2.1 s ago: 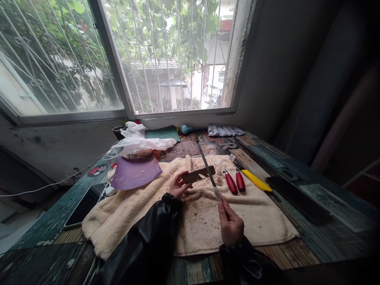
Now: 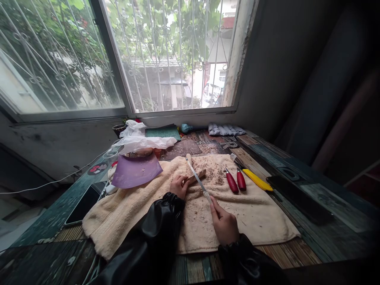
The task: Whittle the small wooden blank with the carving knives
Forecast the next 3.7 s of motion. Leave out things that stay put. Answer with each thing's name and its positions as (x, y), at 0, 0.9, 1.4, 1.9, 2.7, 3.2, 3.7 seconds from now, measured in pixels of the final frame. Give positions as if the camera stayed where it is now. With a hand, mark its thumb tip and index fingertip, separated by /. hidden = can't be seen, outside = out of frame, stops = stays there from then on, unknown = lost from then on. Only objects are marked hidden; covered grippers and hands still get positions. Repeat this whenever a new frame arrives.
right hand: (212, 206)/(211, 197) (217, 212)/(214, 201) (219, 207)/(214, 198) (217, 208)/(212, 199) (213, 204)/(209, 195) (212, 212)/(207, 202) (213, 212)/(208, 202)

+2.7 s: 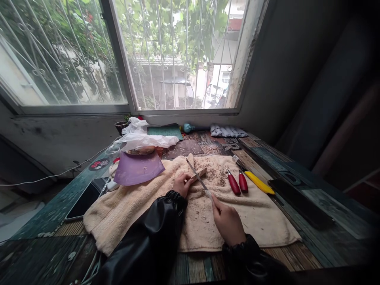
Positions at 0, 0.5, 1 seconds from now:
long metal file: (205, 188) (204, 196) (204, 197)
right hand: (216, 205)/(211, 195) (215, 212)/(209, 202) (215, 212)/(210, 203)

